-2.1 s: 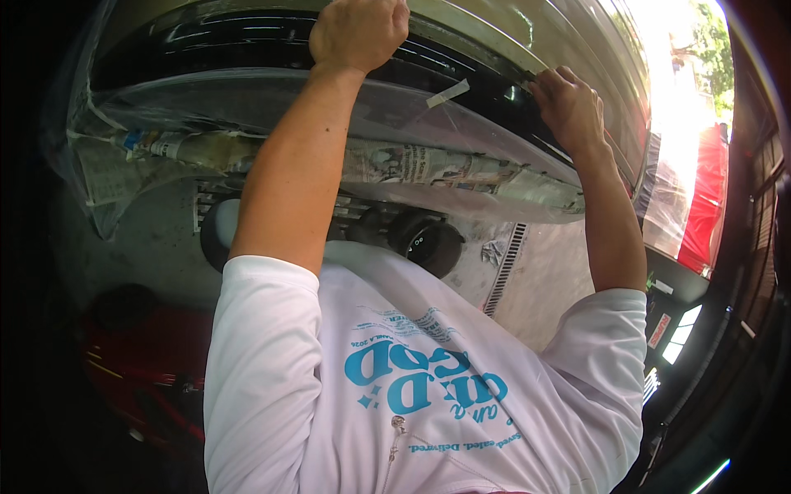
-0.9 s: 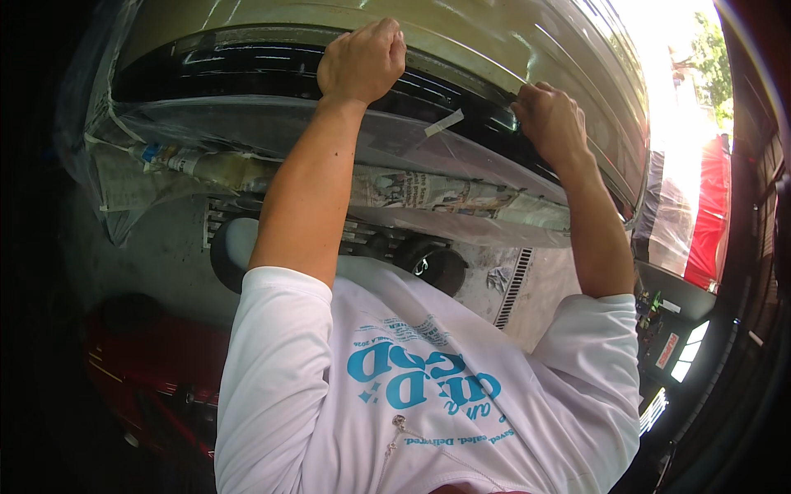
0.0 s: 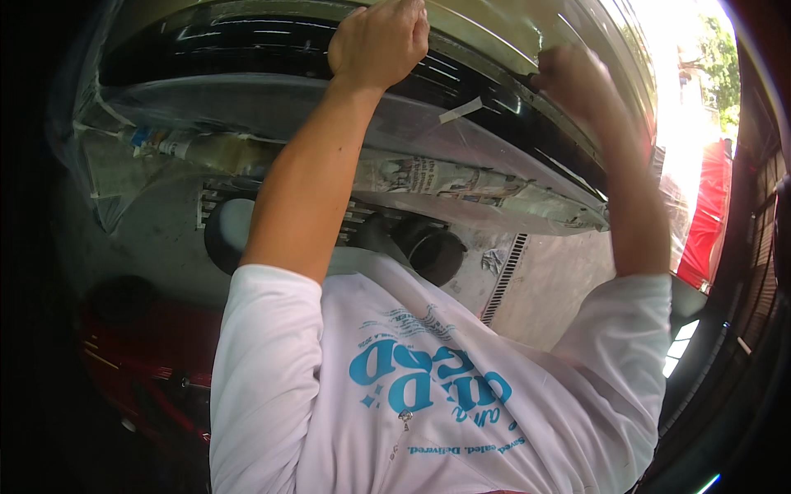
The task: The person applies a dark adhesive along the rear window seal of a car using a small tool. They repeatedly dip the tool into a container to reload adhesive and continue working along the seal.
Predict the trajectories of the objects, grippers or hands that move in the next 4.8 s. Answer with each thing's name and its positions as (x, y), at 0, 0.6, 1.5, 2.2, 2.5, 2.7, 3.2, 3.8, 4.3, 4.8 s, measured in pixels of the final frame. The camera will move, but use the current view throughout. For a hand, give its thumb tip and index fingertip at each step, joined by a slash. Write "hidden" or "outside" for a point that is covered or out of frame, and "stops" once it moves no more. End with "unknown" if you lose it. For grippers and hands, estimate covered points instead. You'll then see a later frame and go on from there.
putty knife with wooden handle: (534, 82) (539, 100) (535, 98) (540, 90) (533, 99) (537, 81) (534, 95) (537, 85) (535, 75) (548, 91)
right hand: (536, 82)/(545, 75) (541, 101)/(552, 102) (535, 100)/(547, 99) (543, 93)/(552, 90) (534, 100)/(545, 97) (535, 78)/(545, 73) (537, 98)/(548, 98) (541, 85)/(550, 83) (543, 72)/(549, 68) (551, 96)/(556, 90)

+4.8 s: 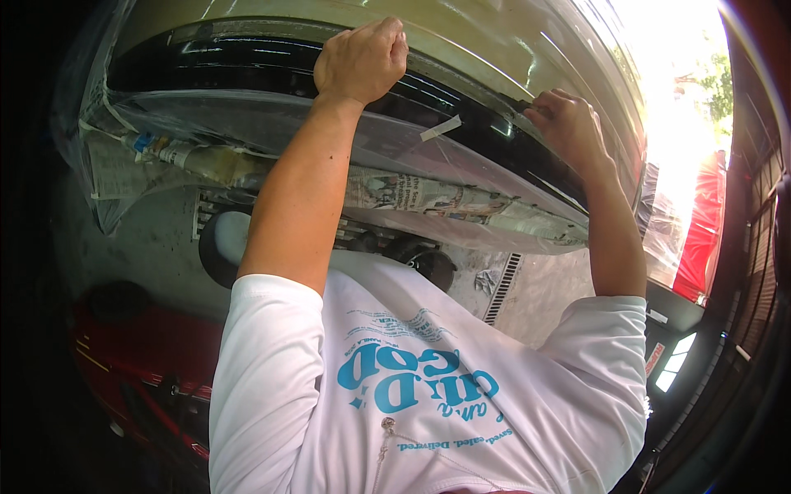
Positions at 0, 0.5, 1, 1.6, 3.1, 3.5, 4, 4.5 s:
putty knife with wooden handle: (528, 107) (517, 115) (524, 111) (528, 108) (515, 109) (511, 110) (514, 111) (511, 100)
right hand: (530, 113)/(536, 106) (518, 114)/(531, 116) (525, 118)/(534, 113) (535, 109)/(543, 105) (515, 111)/(526, 111) (514, 104)/(527, 105) (515, 113)/(527, 114) (513, 97)/(527, 95)

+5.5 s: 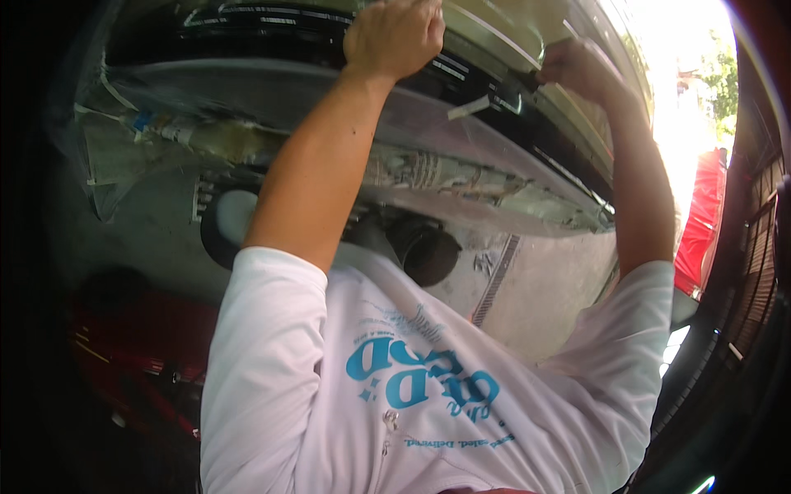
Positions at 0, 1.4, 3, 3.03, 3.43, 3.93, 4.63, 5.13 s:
putty knife with wooden handle: (535, 79) (532, 90) (540, 89) (538, 89) (539, 80) (535, 77) (553, 205) (495, 231)
left hand: (437, 17)/(425, 18) (437, 12)/(428, 15) (432, 12)/(419, 18) (431, 12)/(419, 17) (426, 11)/(416, 13) (427, 10)/(414, 15) (431, 8)/(417, 11) (493, 205)/(482, 199)
right hand: (535, 74)/(546, 72) (534, 96)/(546, 96) (549, 90)/(558, 87) (548, 88)/(557, 85) (545, 74)/(552, 72) (541, 71)/(550, 69) (563, 215)/(555, 205) (503, 245)/(497, 235)

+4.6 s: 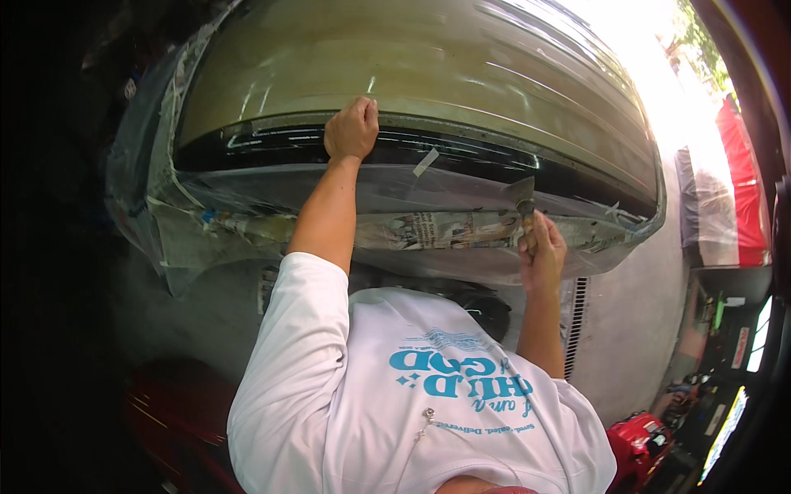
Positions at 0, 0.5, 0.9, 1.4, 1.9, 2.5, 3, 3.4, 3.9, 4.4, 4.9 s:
putty knife with wooden handle: (526, 212) (482, 252) (492, 264) (508, 265) (493, 237) (510, 219) (514, 179) (474, 132) (460, 126) stops
left hand: (376, 104)/(370, 109) (471, 230)/(464, 230) (447, 167)/(449, 173) (242, 169)/(243, 169) (237, 342)/(236, 346) (226, 310)/(216, 312) (268, 157)/(247, 141) (359, 107)/(349, 96) stops
right hand: (537, 217)/(531, 213) (488, 260)/(485, 255) (494, 267)/(488, 264) (513, 266)/(504, 260) (504, 240)/(492, 237) (524, 229)/(512, 217) (507, 171)/(513, 157) (466, 133)/(477, 122) (457, 126)/(469, 125) stops

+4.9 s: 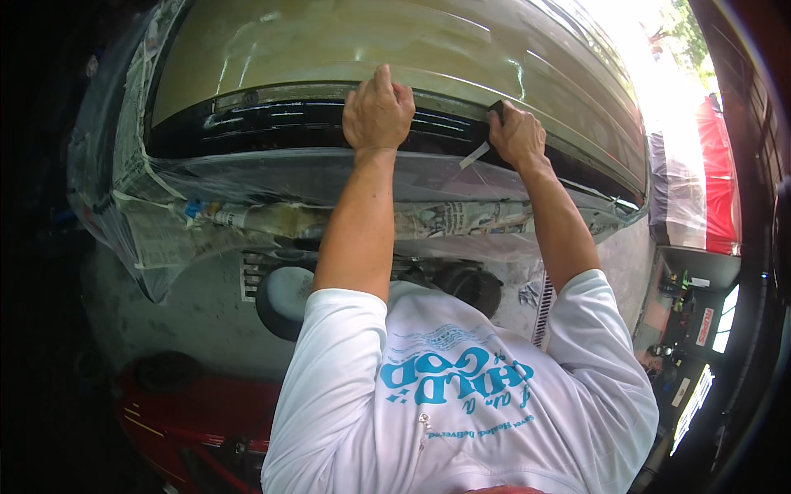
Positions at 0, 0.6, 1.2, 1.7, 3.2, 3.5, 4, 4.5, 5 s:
putty knife with wooden handle: (498, 115) (522, 123) (541, 130) (536, 128) (509, 118) (532, 128) (531, 126) (574, 248) (532, 284)
left hand: (395, 85)/(385, 69) (397, 84)/(386, 68) (397, 83)/(386, 68) (397, 83)/(384, 66) (397, 84)/(383, 69) (396, 84)/(381, 66) (398, 85)/(379, 67) (396, 82)/(372, 65) (539, 262)/(532, 260)
right hand: (495, 115)/(505, 115) (514, 119)/(525, 119) (528, 125)/(538, 130) (523, 124)/(536, 125) (500, 115)/(512, 116) (520, 122)/(531, 123) (526, 124)/(535, 127) (591, 211)/(578, 223) (544, 261)/(531, 266)

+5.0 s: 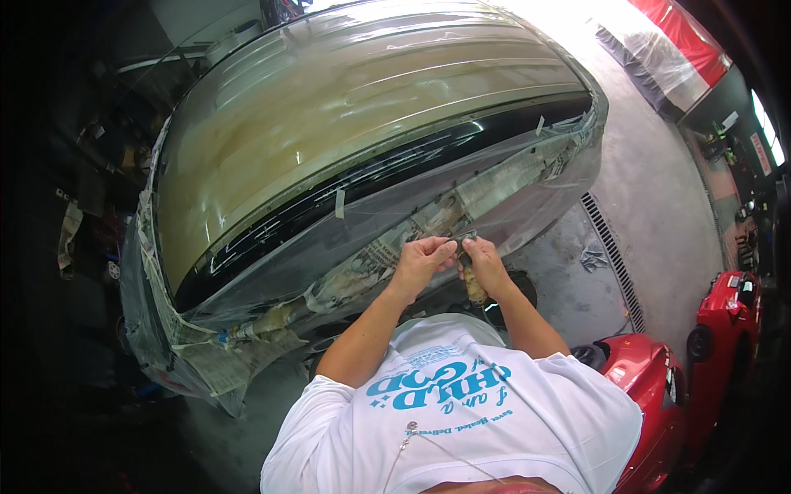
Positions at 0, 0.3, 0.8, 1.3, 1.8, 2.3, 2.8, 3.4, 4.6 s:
putty knife with wooden handle: (467, 266) (478, 258) (526, 242) (508, 229) (492, 238) (503, 248) (487, 245) (468, 240) (491, 326)
left hand: (450, 244)/(452, 245) (458, 234)/(459, 239) (432, 208)/(432, 211) (493, 219)/(485, 205) (477, 216)/(464, 203) (485, 227)/(474, 215) (461, 230)/(446, 218) (461, 235)/(444, 221) (479, 268)/(473, 266)
right hand: (465, 238)/(458, 251) (473, 238)/(469, 252) (523, 218)/(516, 231) (517, 222)/(511, 234) (559, 209)/(557, 201) (555, 315)/(561, 295) (453, 382)/(451, 361) (474, 305)/(470, 272) (488, 325)/(491, 322)

